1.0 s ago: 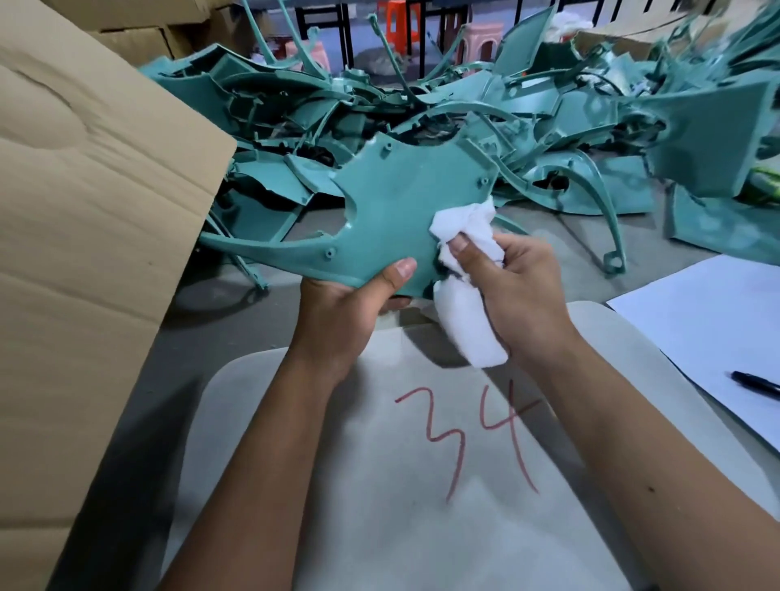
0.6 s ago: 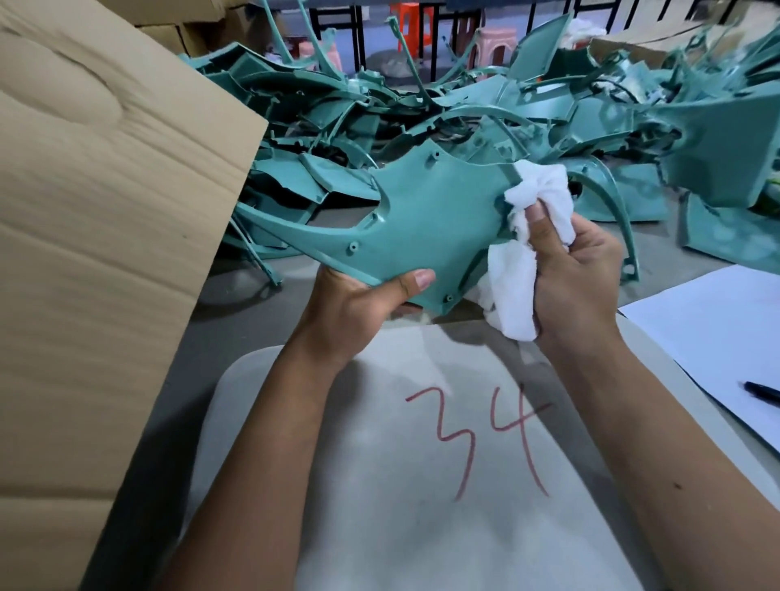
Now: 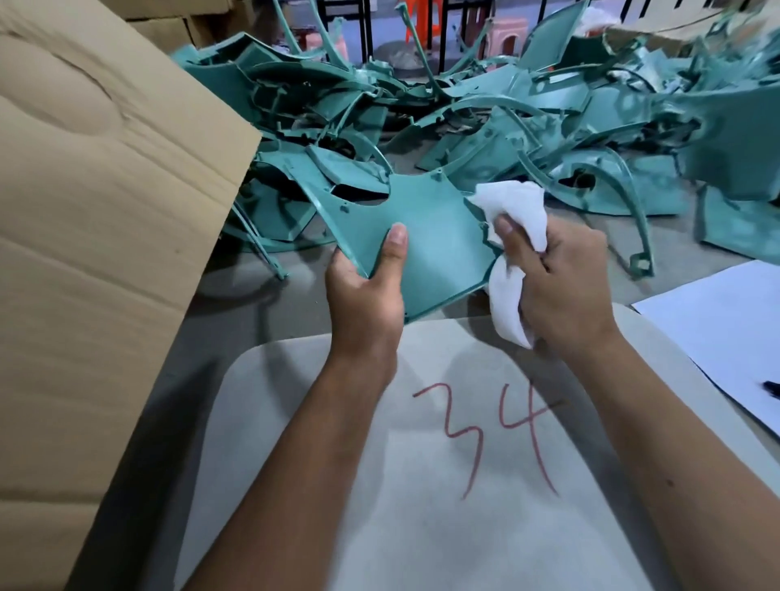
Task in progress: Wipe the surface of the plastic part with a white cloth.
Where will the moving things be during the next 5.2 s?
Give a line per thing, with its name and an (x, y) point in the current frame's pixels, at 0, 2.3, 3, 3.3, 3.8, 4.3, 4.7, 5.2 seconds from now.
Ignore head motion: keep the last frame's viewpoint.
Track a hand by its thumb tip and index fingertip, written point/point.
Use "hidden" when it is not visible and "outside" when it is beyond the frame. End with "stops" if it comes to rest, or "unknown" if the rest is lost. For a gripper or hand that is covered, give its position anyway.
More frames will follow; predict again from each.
teal plastic part with curved arm: (420, 241) (423, 176) (402, 216) (414, 255) (425, 223) (431, 281) (443, 268) (431, 274)
white cloth: (512, 244) (438, 262) (529, 179) (478, 192) (539, 185) (534, 219) (552, 205) (589, 222)
left hand: (397, 230)/(395, 221) (378, 243)/(398, 222) (383, 227)/(380, 208) (405, 246)/(392, 220) (371, 225)/(401, 248) (377, 224)/(377, 268) (391, 216)/(391, 262) (380, 234)/(381, 284)
right hand: (504, 218)/(513, 262) (454, 265)/(474, 263) (543, 201)/(541, 182) (506, 196)/(476, 200) (540, 203)/(541, 205) (468, 227)/(451, 247) (490, 205)/(491, 205) (574, 197)/(533, 211)

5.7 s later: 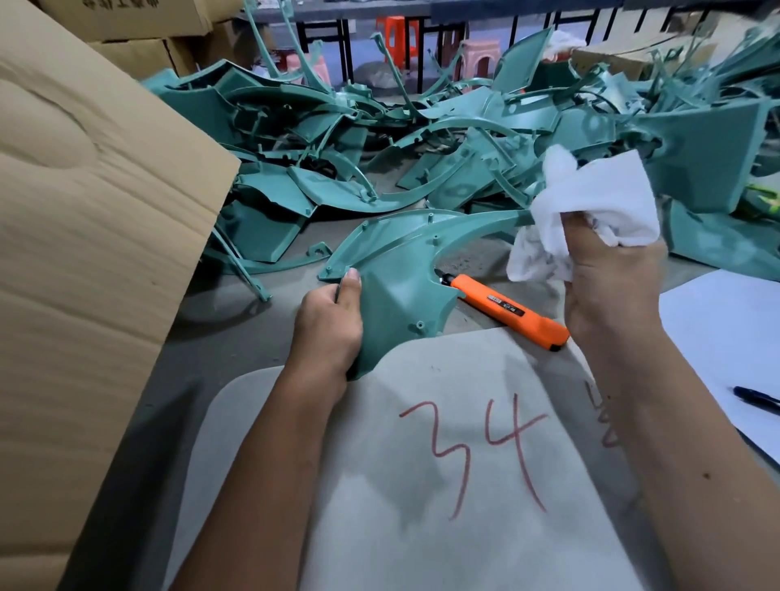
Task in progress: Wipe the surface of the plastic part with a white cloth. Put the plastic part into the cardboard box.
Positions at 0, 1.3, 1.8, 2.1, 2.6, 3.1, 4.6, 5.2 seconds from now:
teal plastic part with curved arm: (396, 292) (400, 291) (395, 284) (391, 279) (382, 269) (373, 263) (512, 126) hidden
white cloth: (587, 207) (575, 212) (533, 229) (508, 239) (469, 255) (552, 227) (415, 401) (415, 401)
right hand: (552, 206)/(565, 208) (545, 231)/(553, 240) unknown

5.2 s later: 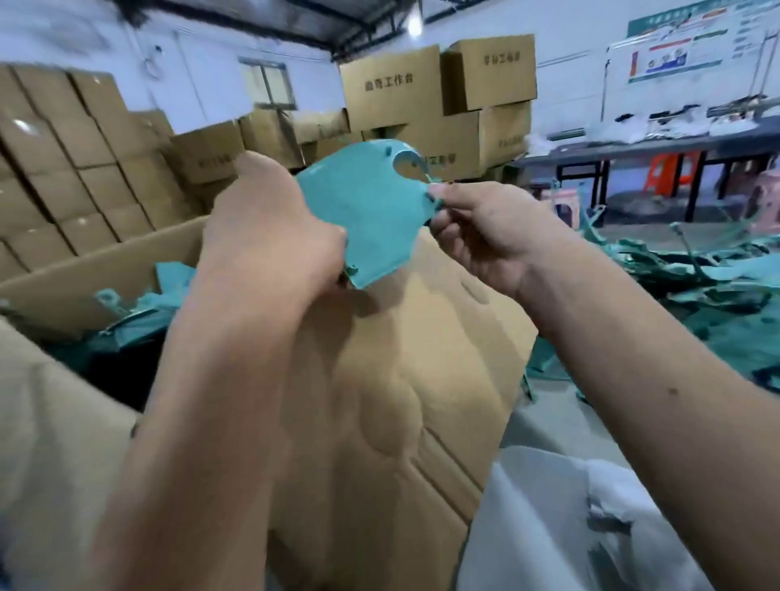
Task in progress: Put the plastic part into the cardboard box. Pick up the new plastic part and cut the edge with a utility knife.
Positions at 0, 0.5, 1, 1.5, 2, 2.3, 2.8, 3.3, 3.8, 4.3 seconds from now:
teal plastic part with curved arm: (366, 207) (302, 302) hidden hidden hidden hidden hidden hidden hidden hidden
teal plastic part with curved arm: (648, 374) (648, 374) (648, 374) (690, 384) (655, 369) (633, 372) (632, 372) (644, 410) (649, 405) (651, 401)
orange utility knife: outside outside outside outside outside outside outside (741, 417) (748, 412) (765, 411)
left hand: (339, 236)/(301, 212) (293, 256)/(267, 250) (548, 256)/(534, 232) (682, 402)/(688, 387) (629, 358)/(601, 361) (607, 364)/(599, 364) (607, 374)/(615, 381) (647, 404)/(661, 421) (648, 413)/(662, 424) (647, 414)/(660, 422)
right hand: (428, 197)/(424, 196) (320, 233)/(316, 242) (569, 268)/(561, 270) (773, 383)/outside (706, 349)/(709, 325) (776, 387)/outside outside (736, 414)/(749, 445) (742, 407)/(762, 438) (757, 407)/(773, 439)

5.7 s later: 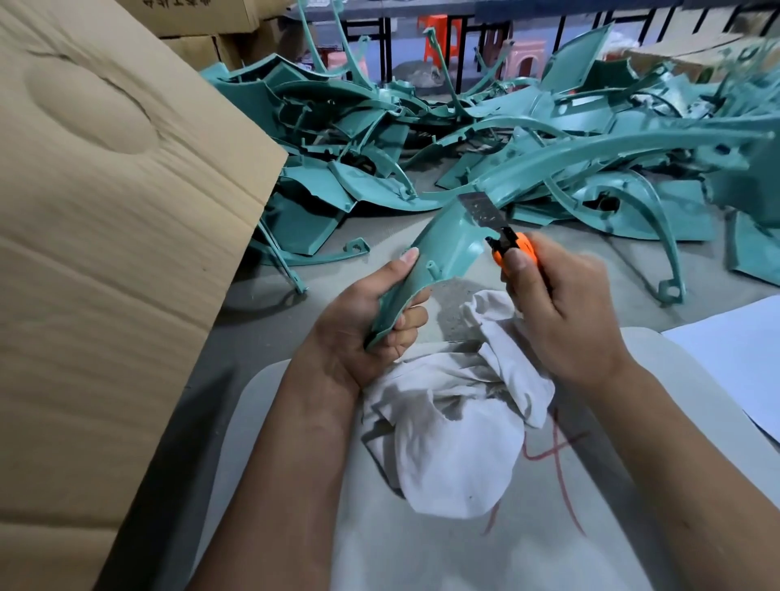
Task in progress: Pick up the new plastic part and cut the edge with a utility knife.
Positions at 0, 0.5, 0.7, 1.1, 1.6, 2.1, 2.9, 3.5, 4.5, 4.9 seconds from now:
teal plastic part with curved arm: (441, 253) (455, 251) (470, 241) (462, 262) (450, 258) (441, 239) (441, 287) (414, 257) (445, 257) (441, 239)
orange utility knife: (512, 249) (516, 247) (530, 242) (545, 237) (511, 244) (527, 239) (523, 246) (540, 231) (539, 252) (531, 261)
left hand: (422, 254)/(425, 283) (425, 253)/(430, 232) (459, 250)/(449, 227) (452, 283)/(458, 271) (446, 274)/(452, 257) (436, 259)/(436, 238) (439, 299)/(442, 269) (400, 265)/(391, 242) (443, 318)/(439, 279) (442, 265)/(438, 279)
right hand: (516, 246)/(511, 278) (512, 244)/(511, 280) (520, 236)/(528, 281) (522, 237)/(529, 274) (501, 257)/(495, 272) (516, 249)/(507, 264) (508, 254)/(510, 251) (528, 242)/(534, 240) (532, 262)/(539, 263) (524, 269)/(528, 271)

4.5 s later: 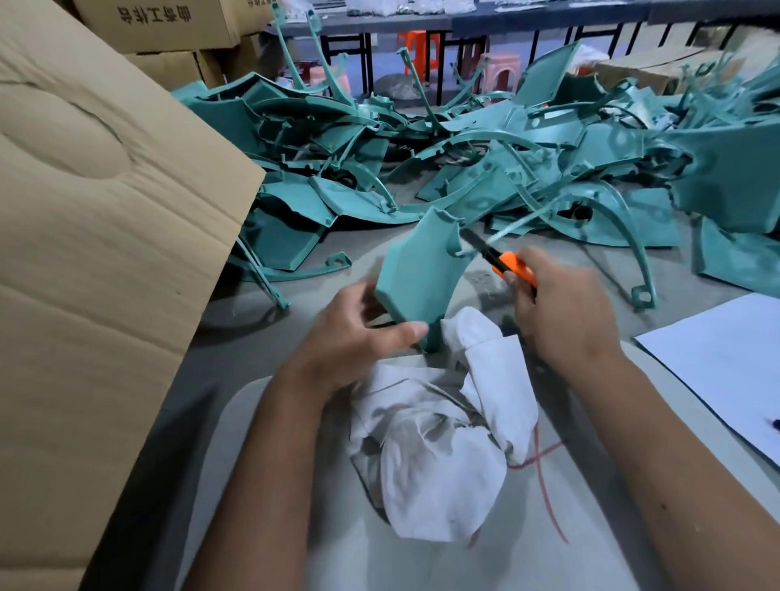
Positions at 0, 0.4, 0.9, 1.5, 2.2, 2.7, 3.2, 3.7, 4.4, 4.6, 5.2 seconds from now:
teal plastic part with curved arm: (423, 271) (420, 253) (357, 237) (353, 235) (368, 231) (339, 233) (358, 247) (361, 247) (333, 261) (327, 262) (357, 274)
orange utility knife: (511, 266) (500, 275) (537, 237) (530, 240) (483, 258) (555, 240) (524, 273) (527, 276) (541, 271) (532, 271) (451, 293)
left hand: (423, 331)/(419, 292) (421, 278)/(418, 292) (353, 250)/(355, 237) (352, 245)/(349, 228) (368, 246)/(367, 232) (341, 255)/(341, 253) (353, 263)/(351, 276) (356, 264)/(352, 286) (334, 267)/(339, 271) (329, 268)/(333, 271) (356, 281)/(354, 284)
right hand: (510, 272)/(516, 273) (501, 279)/(506, 280) (541, 242)/(545, 247) (529, 245)/(533, 249) (484, 266)/(489, 261) (558, 245)/(563, 240) (544, 290)/(533, 274) (549, 298)/(532, 283) (551, 290)/(539, 260) (543, 284)/(531, 256) (463, 304)/(443, 282)

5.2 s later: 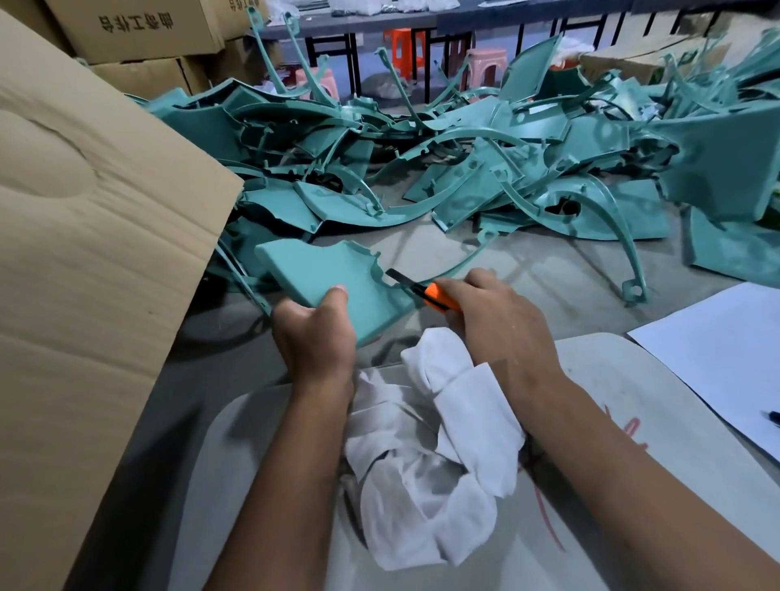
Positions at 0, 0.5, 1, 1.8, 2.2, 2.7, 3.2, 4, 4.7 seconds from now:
teal plastic part with curved arm: (341, 280) (413, 298) (408, 292) (417, 270) (413, 257) (420, 262) (390, 278) (339, 242) (411, 240)
orange utility knife: (439, 295) (522, 256) (567, 234) (470, 255) (560, 223) (493, 238) (583, 236) (583, 230) (511, 260)
left hand: (341, 288)/(339, 291) (383, 299)/(401, 287) (409, 297)/(411, 299) (415, 292)/(420, 298) (406, 293)/(416, 292) (418, 297)/(427, 293) (391, 317)/(392, 295) (342, 275)/(339, 246) (417, 278)/(427, 255)
right hand: (452, 307)/(431, 285) (471, 259)/(472, 237) (528, 220)/(525, 213) (473, 250)/(475, 285) (565, 219)/(559, 250) (500, 242)/(502, 263) (587, 240)/(591, 265) (580, 214)/(555, 239) (465, 272)/(483, 270)

